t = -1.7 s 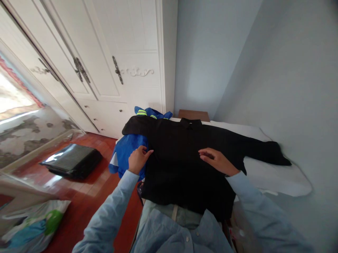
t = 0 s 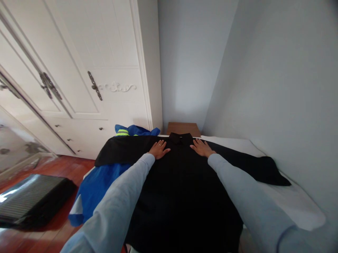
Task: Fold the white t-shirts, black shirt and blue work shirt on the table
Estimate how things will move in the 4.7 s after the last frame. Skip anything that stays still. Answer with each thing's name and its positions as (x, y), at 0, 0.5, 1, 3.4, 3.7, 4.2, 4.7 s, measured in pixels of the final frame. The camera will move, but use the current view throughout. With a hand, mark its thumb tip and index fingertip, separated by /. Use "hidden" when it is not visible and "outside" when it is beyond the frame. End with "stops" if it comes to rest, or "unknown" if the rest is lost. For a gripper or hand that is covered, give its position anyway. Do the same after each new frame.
black long-sleeved shirt: (182, 185) (182, 183) (181, 180) (179, 181) (178, 177) stops
left hand: (169, 149)/(166, 142) (170, 147)/(166, 140) (181, 162)/(180, 151) (187, 155)/(182, 153) (228, 167)/(223, 161) (236, 176)/(228, 161) (228, 169)/(227, 165)
right hand: (190, 145)/(193, 141) (202, 144)/(202, 139) (233, 158)/(232, 151) (258, 150)/(262, 152) (256, 158)/(261, 164) (260, 141)/(256, 139) (215, 146)/(215, 142)

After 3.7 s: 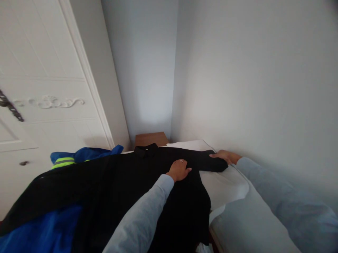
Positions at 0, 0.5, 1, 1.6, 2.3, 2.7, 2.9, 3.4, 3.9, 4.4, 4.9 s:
black long-sleeved shirt: (149, 197) (149, 196) (147, 198) (149, 204) stops
left hand: (192, 169)/(188, 165) (198, 176)/(191, 164) (192, 171)/(191, 168) (171, 172)/(169, 170) (159, 167)/(158, 161) (157, 168)/(157, 162) (155, 172)/(157, 166) (155, 167)/(156, 163) (155, 165)/(157, 165) (152, 163)/(153, 161) (163, 170)/(164, 165)
right hand: (209, 155)/(213, 159) (208, 141)/(206, 140) (178, 153)/(178, 149) (189, 175)/(186, 174) (186, 185)/(180, 180) (184, 183)/(178, 181) (174, 186)/(167, 181) (175, 189)/(171, 187) (164, 177)/(159, 173) (164, 177)/(161, 171) (168, 178)/(166, 168)

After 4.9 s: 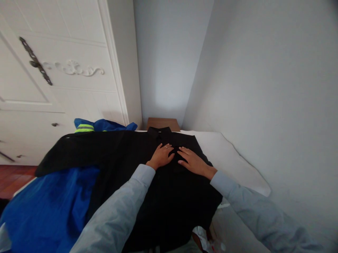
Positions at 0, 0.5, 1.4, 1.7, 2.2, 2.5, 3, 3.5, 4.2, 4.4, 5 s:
left hand: (174, 154)/(175, 149) (173, 152)/(173, 150) (165, 151)/(170, 143) (166, 154)/(170, 143) (166, 154)/(170, 145) (166, 153)/(169, 145) (166, 151)/(169, 145) (166, 149)/(169, 148) stops
right hand: (178, 162)/(177, 153) (186, 165)/(184, 159) (174, 149)/(170, 148) (173, 149)/(171, 150) (174, 148)/(173, 149) (175, 146)/(173, 147) (171, 148)/(169, 148) (172, 146)/(172, 146) (175, 161)/(173, 152) (183, 155)/(182, 148) (194, 170)/(192, 158)

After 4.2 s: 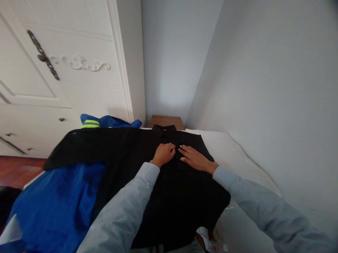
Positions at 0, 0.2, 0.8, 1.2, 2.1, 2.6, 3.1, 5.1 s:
left hand: (174, 149)/(176, 147) (173, 151)/(176, 147) (172, 150)/(176, 147) (173, 149)/(176, 145) (181, 159)/(177, 161) (181, 159)/(182, 159) (181, 158)/(182, 160) (63, 148)/(55, 155)
right hand: (181, 160)/(178, 151) (189, 155)/(187, 148) (200, 171)/(197, 158) (220, 192)/(216, 178) (197, 147)/(196, 145) (189, 143)/(187, 144) (192, 140)/(191, 141) (188, 152)/(184, 146)

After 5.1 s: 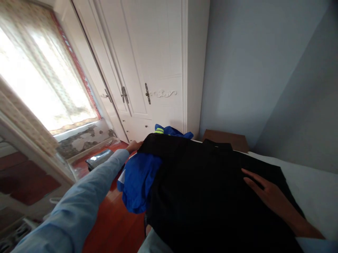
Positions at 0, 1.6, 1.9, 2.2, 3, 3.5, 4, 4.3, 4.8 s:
black long-sleeved shirt: (210, 193) (214, 195) (212, 195) (211, 194) (210, 192) (198, 189) (190, 189) stops
right hand: (244, 178)/(241, 170) (244, 183)/(242, 178) (245, 183)/(242, 178) (245, 184)/(242, 178) (247, 183)/(245, 178) (228, 161)/(227, 160) (174, 146)/(175, 141) (176, 142)/(178, 139) (175, 175)/(173, 162)

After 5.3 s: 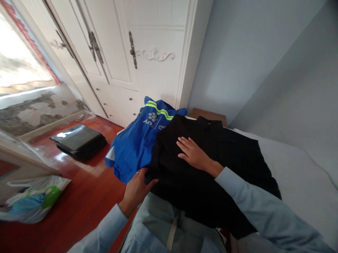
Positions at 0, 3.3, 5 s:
black long-sleeved shirt: (202, 169) (210, 190) (214, 206)
left hand: (155, 179)/(149, 171) (128, 205)/(132, 196) unknown
right hand: (178, 157)/(174, 144) outside unknown

